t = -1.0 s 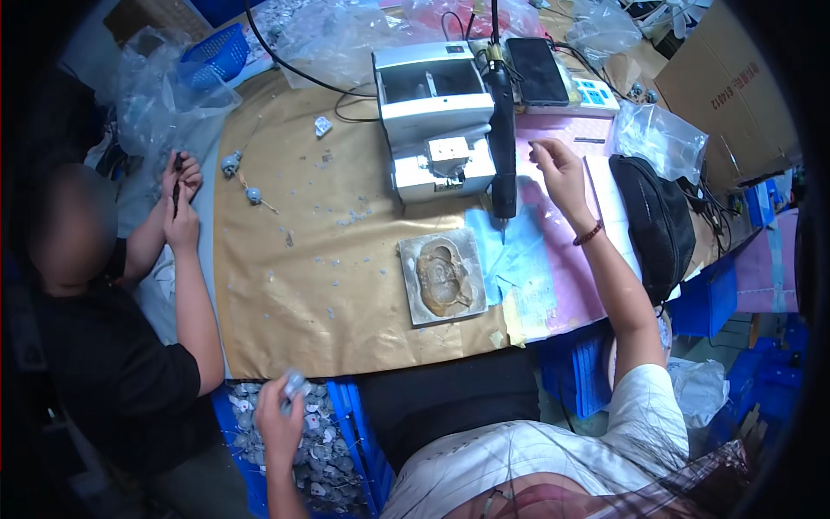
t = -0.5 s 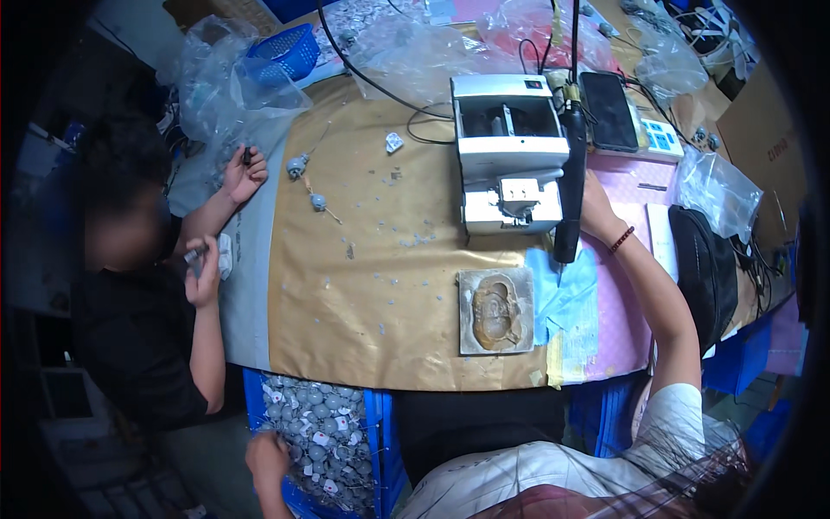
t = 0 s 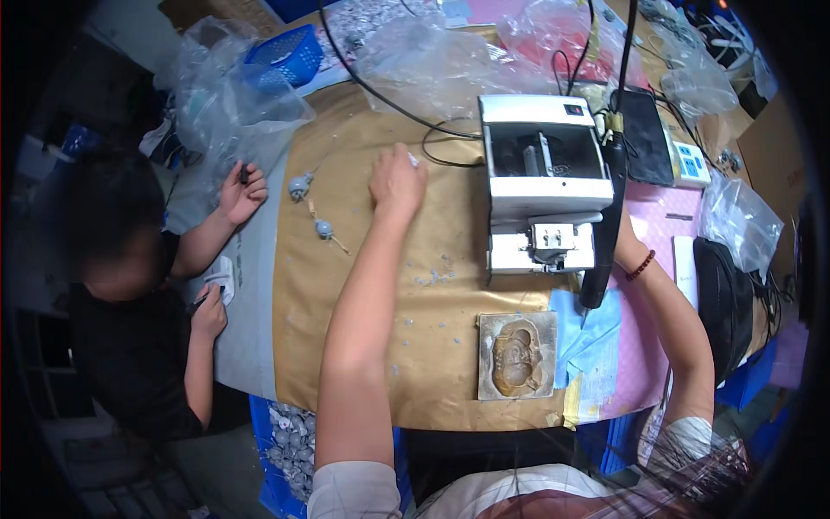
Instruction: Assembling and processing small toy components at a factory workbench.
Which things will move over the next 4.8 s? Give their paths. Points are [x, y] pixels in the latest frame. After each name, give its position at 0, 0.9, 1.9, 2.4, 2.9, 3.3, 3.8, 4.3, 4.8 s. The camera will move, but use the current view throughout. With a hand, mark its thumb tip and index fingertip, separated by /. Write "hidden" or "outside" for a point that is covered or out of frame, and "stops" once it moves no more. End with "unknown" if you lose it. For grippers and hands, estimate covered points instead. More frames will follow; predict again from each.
small white plastic toy part: [412, 160] [517, 352] stops
gray ball with thin stem: [300, 187] [300, 187] hidden hidden hidden hidden hidden [553, 311] [531, 316]
gray ball with thin stem: [323, 230] [323, 230] [343, 229] [478, 438] [490, 398] [487, 382] hidden hidden hidden
left hand: [422, 167]/[404, 160] [510, 356]/[517, 338] [337, 197]/[335, 192] [511, 395]/[514, 387] [505, 399]/[501, 379] [503, 381]/[499, 361] [498, 376]/[510, 348] [499, 373]/[513, 348] [502, 369]/[512, 348]
right hand: [585, 213]/[584, 195] [559, 337]/[551, 327] [552, 346]/[553, 323] [529, 388]/[518, 362] [540, 381]/[528, 370] [533, 368]/[518, 353] [544, 362]/[523, 347] [546, 342]/[543, 313] [528, 344]/[528, 314]

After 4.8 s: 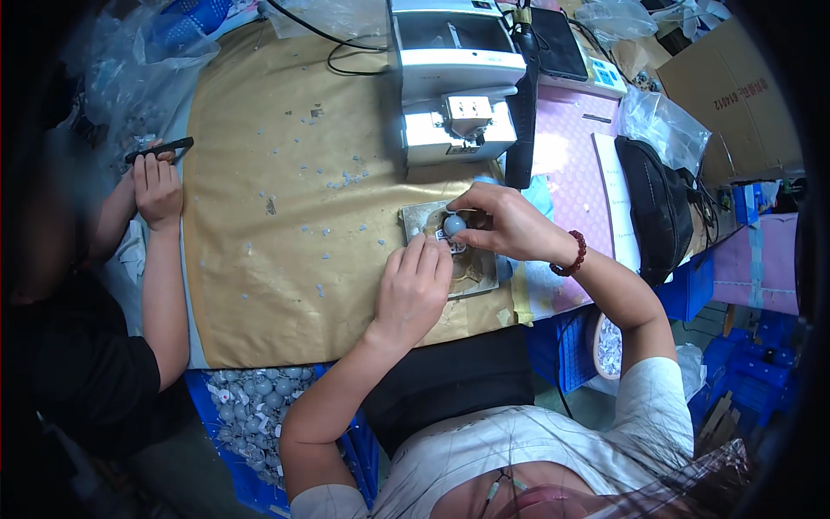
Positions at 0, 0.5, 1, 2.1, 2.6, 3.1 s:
black electric screwdriver: [523, 110] [523, 110] [523, 110] [543, 98] [506, 43] [529, 120]
left hand: [436, 271]/[442, 245] [446, 257]/[446, 222] [444, 254]/[445, 220] [444, 252]/[444, 224] stops
right hand: [459, 239]/[452, 207] [451, 237]/[447, 199] [471, 247]/[471, 231] [523, 112]/[552, 86] [434, 48]/[451, 38] [447, 183]/[457, 119]

